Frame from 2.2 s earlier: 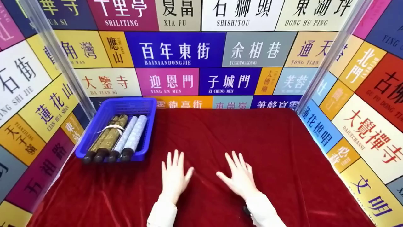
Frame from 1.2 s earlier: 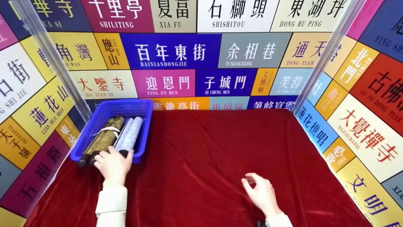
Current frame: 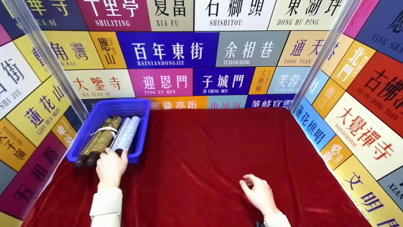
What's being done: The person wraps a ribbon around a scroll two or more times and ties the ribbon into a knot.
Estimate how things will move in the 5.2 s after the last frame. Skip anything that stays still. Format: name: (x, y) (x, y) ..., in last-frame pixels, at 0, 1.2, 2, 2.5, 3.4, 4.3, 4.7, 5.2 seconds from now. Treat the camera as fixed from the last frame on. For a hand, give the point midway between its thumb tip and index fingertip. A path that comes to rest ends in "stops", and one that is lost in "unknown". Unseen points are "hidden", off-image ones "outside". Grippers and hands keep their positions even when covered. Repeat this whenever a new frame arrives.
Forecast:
light blue scroll: (125, 136) (158, 129) (201, 147) (204, 151) (211, 154) stops
left hand: (122, 148) (152, 149) (195, 161) (201, 169) (219, 176) (183, 155) (138, 138) (128, 139)
right hand: (245, 176) (241, 175) (242, 177) (240, 177) (239, 177) (226, 171) (215, 172) (212, 173)

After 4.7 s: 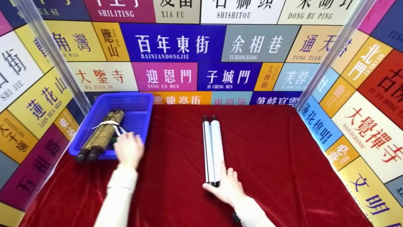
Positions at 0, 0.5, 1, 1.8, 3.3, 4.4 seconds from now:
white ribbon: (115, 125) (115, 125) (116, 126) (117, 125) (159, 129) (130, 144)
left hand: (141, 133) (131, 133) (134, 135) (129, 127) (165, 104) (108, 106)

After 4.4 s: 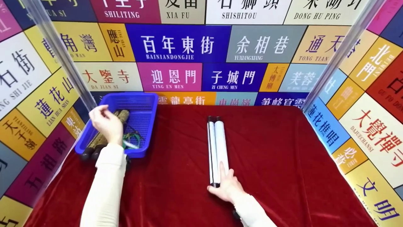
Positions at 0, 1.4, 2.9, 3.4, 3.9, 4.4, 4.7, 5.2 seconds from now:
brown ribbon: hidden hidden (133, 127) (144, 124) (157, 120) (172, 146) (177, 150) (175, 149)
left hand: (113, 106) (142, 133) (140, 137) (146, 111) (191, 116) (204, 143) (177, 139) (177, 142)

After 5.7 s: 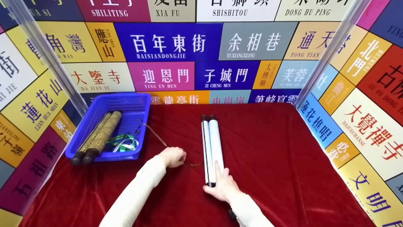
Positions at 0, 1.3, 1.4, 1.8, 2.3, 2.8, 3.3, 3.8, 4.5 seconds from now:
light blue scroll: (212, 151) (212, 151) (212, 151) (212, 151) (212, 152) (216, 150) (242, 144) (275, 140) (243, 134)
brown ribbon: (166, 147) (211, 143) (208, 145) (205, 145) (204, 145) (204, 144) (210, 144) stops
left hand: (186, 160) (217, 135) (203, 136) (180, 144) (172, 143) stops
right hand: (214, 170) (214, 171) (214, 171) (216, 168) (215, 157) (221, 153) (247, 145) (276, 141) (246, 138)

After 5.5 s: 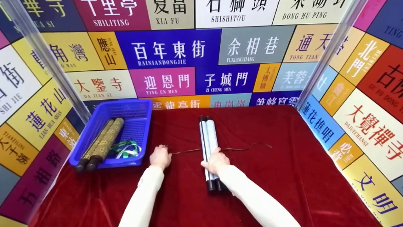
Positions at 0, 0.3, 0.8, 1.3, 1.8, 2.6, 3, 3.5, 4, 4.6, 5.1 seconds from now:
brown ribbon: (200, 149) (200, 150) (198, 150) (199, 150) (199, 149) (205, 138) (211, 138) (211, 140) (212, 139) (210, 135) (209, 136)
left hand: (174, 149) (174, 149) (184, 148) (195, 146) (191, 146) (209, 129) (221, 137) (214, 137) (217, 139) (211, 131) (201, 131)
right hand: (215, 153) (214, 154) (233, 144) (236, 143) (231, 131) (222, 125) (214, 124) (218, 138) (217, 135) (219, 129) (227, 130)

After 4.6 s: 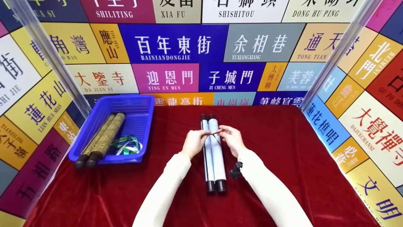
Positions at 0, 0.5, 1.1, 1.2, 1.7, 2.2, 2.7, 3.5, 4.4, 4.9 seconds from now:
brown ribbon: (213, 134) (212, 135) (212, 143) stops
left hand: (214, 130) (203, 129) (204, 140) (206, 142) (201, 142) (200, 143) (201, 144) (201, 146) (212, 150) (208, 139)
right hand: (222, 128) (230, 129) (233, 135) (230, 137) (226, 140) (229, 136) (214, 132) (214, 126) (215, 132) (219, 128)

